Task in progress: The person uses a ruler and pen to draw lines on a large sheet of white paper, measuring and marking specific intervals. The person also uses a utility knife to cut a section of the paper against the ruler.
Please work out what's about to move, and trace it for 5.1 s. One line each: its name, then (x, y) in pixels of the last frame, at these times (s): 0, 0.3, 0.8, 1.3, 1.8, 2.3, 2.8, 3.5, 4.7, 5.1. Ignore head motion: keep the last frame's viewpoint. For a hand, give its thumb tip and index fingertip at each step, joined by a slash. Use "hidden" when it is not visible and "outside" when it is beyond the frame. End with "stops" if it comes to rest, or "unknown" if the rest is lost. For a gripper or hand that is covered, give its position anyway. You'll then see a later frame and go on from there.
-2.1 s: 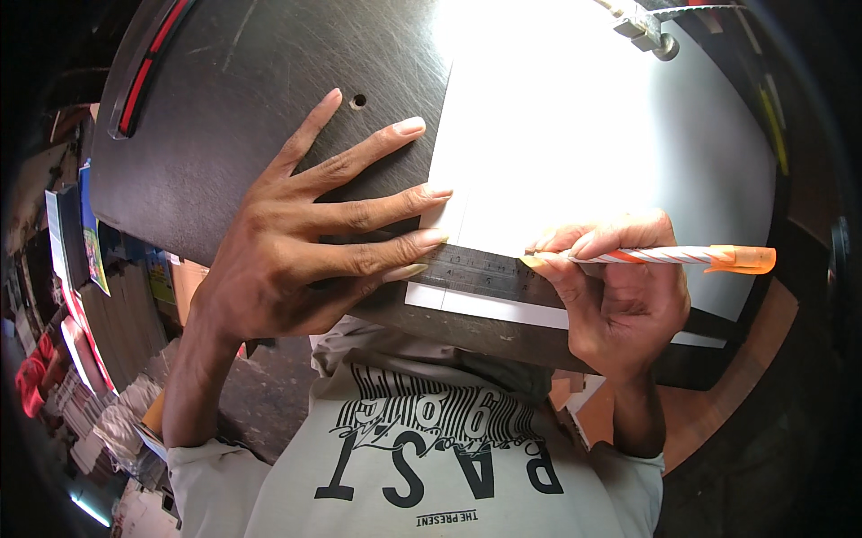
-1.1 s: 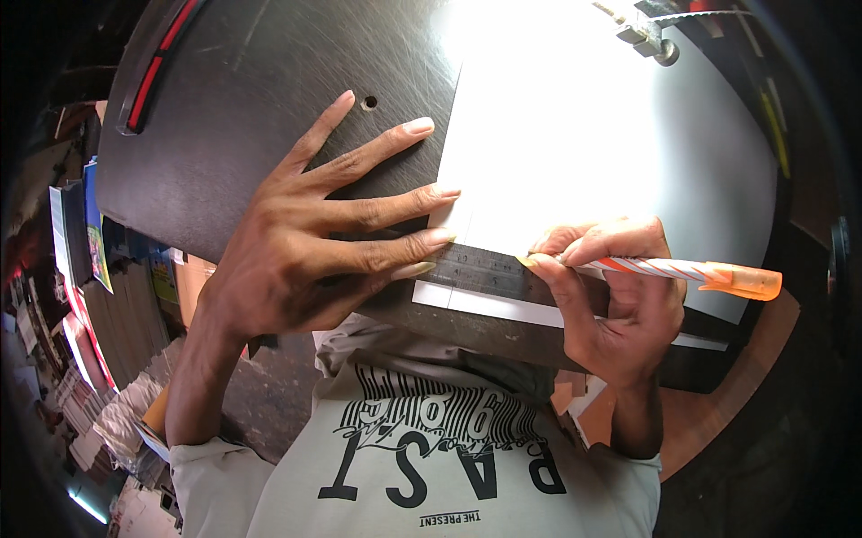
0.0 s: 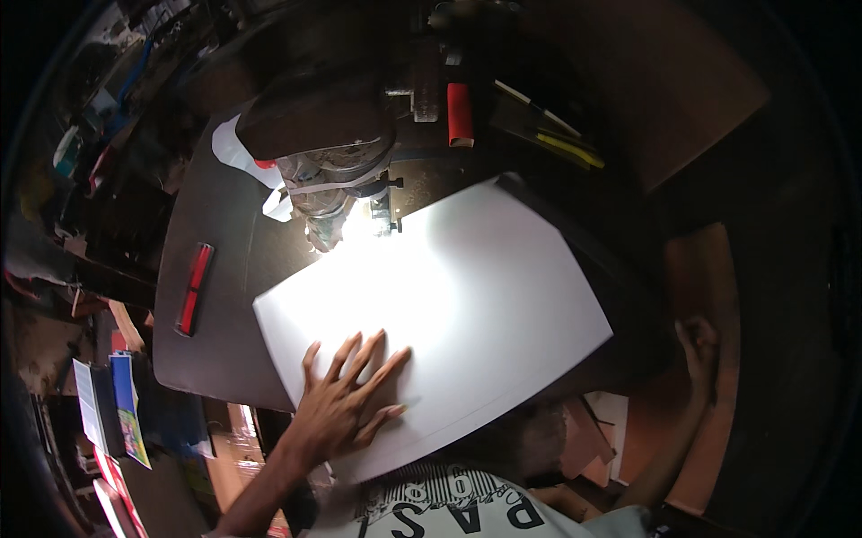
large white paper sheet: (424, 316) (366, 329) (371, 322) (379, 311) (408, 298) (394, 306) stops
steel ruler: (593, 249) (497, 194) hidden hidden hidden hidden hidden hidden hidden hidden
orange and white pen: (588, 230) (585, 195) (523, 157) (527, 248) (515, 413) (518, 429) stops
long black strip: hidden hidden hidden hidden (377, 357) (366, 372) (368, 366) (365, 364) (381, 370) (380, 371)
left hand: (400, 408)/(403, 353) (348, 428)/(333, 380) (340, 412)/(311, 356) (334, 397)/(266, 338) (373, 384)/(274, 350) (381, 385)/(287, 340) (391, 383)/(297, 341) stops
right hand: (677, 327)/(684, 330) (569, 206)/(580, 186) (514, 163)/(526, 149) (647, 265)/(648, 238) (481, 394)/(473, 361) (488, 410)/(483, 378) (496, 403)/(494, 379) (493, 403)/(496, 380) (488, 407)/(487, 378) (487, 408)/(487, 378)

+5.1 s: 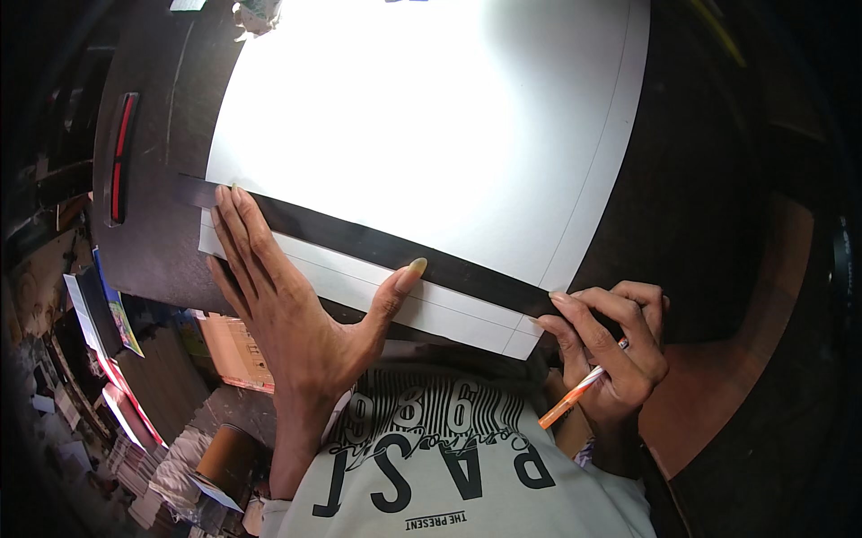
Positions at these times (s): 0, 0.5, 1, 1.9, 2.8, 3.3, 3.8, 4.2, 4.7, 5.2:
orange and white pen: (585, 383) (654, 349) (468, 178) (474, 179) (628, 276) (576, 251) (272, 132) (260, 130) (532, 223) (673, 298)
long black strip: (384, 252) (380, 231) (376, 212) (371, 210) (382, 240) (380, 214) (387, 209) (387, 211) (391, 215) (405, 233)
right hand: (539, 328)/(557, 292) (600, 307)/(615, 257) (407, 212)/(409, 180) (392, 210)/(388, 183) (546, 282)/(577, 270) (478, 222)/(466, 199) (240, 169)/(239, 163) (229, 163)/(228, 160) (439, 247)/(438, 238) (611, 291)/(598, 269)

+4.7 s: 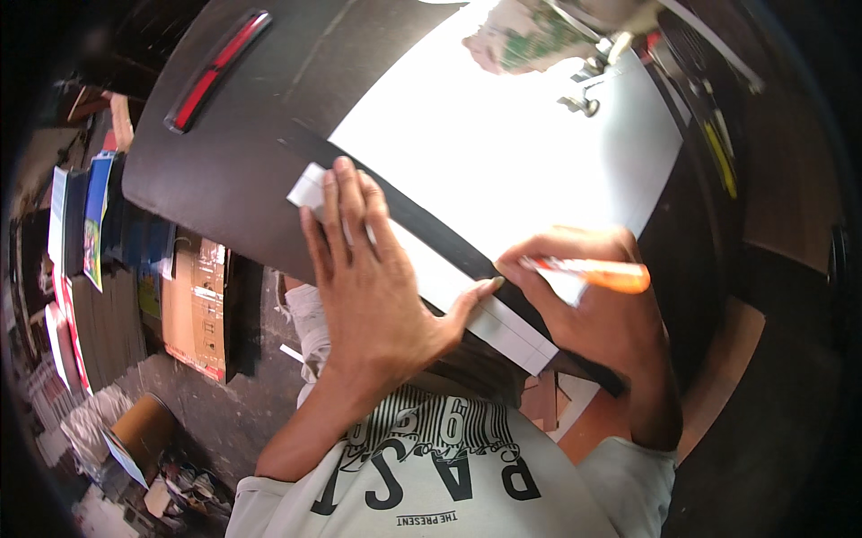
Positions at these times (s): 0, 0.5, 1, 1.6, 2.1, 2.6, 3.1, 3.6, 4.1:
steel ruler: hidden hidden (678, 148) (697, 183) (624, 206) (413, 276) (410, 286) (400, 282) (450, 302)
orange and white pen: (579, 268) (645, 341) (640, 387) hidden hidden (653, 336) (657, 337) (655, 333) (639, 333)
long black strip: (438, 238) (435, 258) (537, 254) (614, 163) stops
flat black and red bar: (215, 70) (215, 70) (215, 70) (350, 199) (443, 265) (451, 259) stops
left hand: (467, 280)/(365, 177) (446, 284)/(357, 191) (244, 84)/(203, 52) (337, 222)/(300, 160) (390, 293)/(342, 177) (306, 254)/(305, 227) (337, 275)/(333, 253) (340, 271)/(334, 252) (298, 268)/(292, 244)
right hand: (513, 268)/(513, 262) (602, 331)/(599, 313) (622, 374)/(637, 370) (703, 229)/(713, 217) (719, 352)/(719, 357) (621, 313)/(642, 325) (626, 316)/(646, 325) (623, 315)/(644, 324) (598, 314)/(632, 325)

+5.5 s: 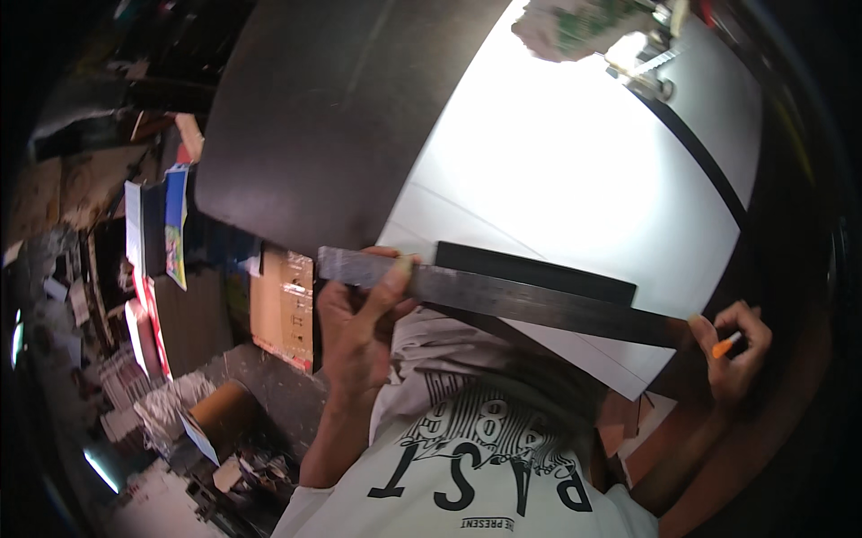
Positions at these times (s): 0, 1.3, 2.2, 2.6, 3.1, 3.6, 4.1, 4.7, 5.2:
large white paper sheet: (572, 182) (572, 182) (572, 182) (572, 182) (572, 182) (559, 175) (573, 162) (574, 211) (574, 211)
steel ruler: (519, 301) (545, 297) (554, 300) (629, 158) (759, 164) (708, 209) (604, 289) (595, 302) (584, 303)
orange and white pen: (727, 344) (714, 328) (715, 330) (759, 271) (755, 290) (750, 310) (744, 331) (712, 381) (719, 380)
flat black and red bar: (536, 272) (536, 272) (536, 272) (481, 214) (261, 124) stops
left hand: (395, 272)/(390, 250) (377, 262)/(373, 239) (377, 266)/(368, 237) (408, 237)/(396, 182) (384, 179)/(353, 89) (494, 285)/(437, 138) (443, 246)/(452, 197) (482, 340)/(482, 290) (502, 354)/(514, 300)
right hand: (696, 325)/(726, 320) (675, 314)/(708, 330) (678, 324)/(712, 331) (731, 260)/(752, 237) (779, 237)/(787, 242) (786, 337)/(783, 348) (709, 304)/(742, 315) (676, 342)/(701, 312) (678, 348)/(704, 310)

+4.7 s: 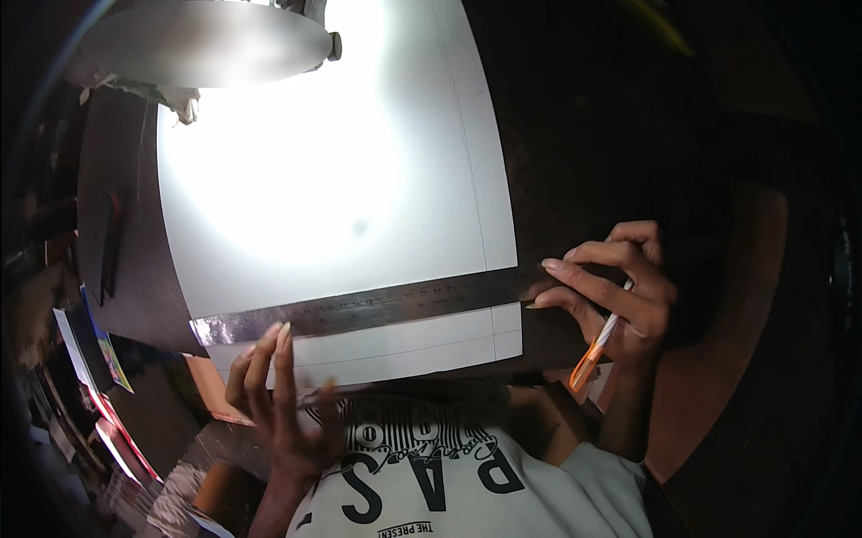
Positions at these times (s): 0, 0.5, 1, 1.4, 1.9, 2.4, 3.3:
left hand: (310, 373)/(285, 329) (345, 377)/(332, 324) (348, 378)/(335, 322) (347, 378)/(339, 323) (349, 380)/(339, 324) (358, 381)/(338, 322) (348, 376)/(331, 327)

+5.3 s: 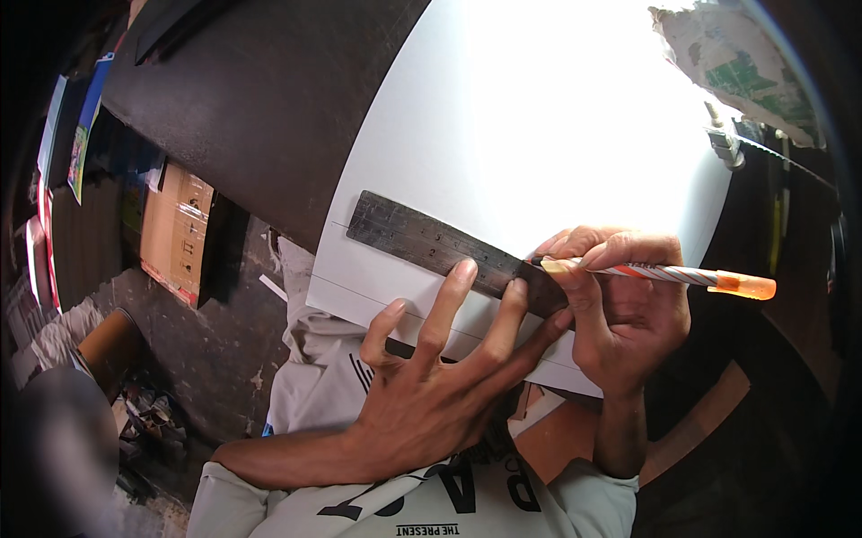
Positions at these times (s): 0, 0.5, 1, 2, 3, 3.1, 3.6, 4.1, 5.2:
steel ruler: (505, 272) (504, 268) (513, 277) (552, 342) (545, 345) (547, 346) (549, 346) (548, 346) (542, 340)
orange and white pen: hidden (663, 269) (682, 375) (632, 434) (628, 434) (629, 434) (631, 433) (630, 434) (634, 427)
left hand: (502, 378)/(538, 329) (498, 376)/(539, 330) (414, 336)/(478, 165) (378, 277)/(394, 245) (358, 287)/(373, 242) (360, 285)/(378, 242) (361, 274)/(380, 239) (359, 275)/(377, 239) (354, 279)/(383, 248)

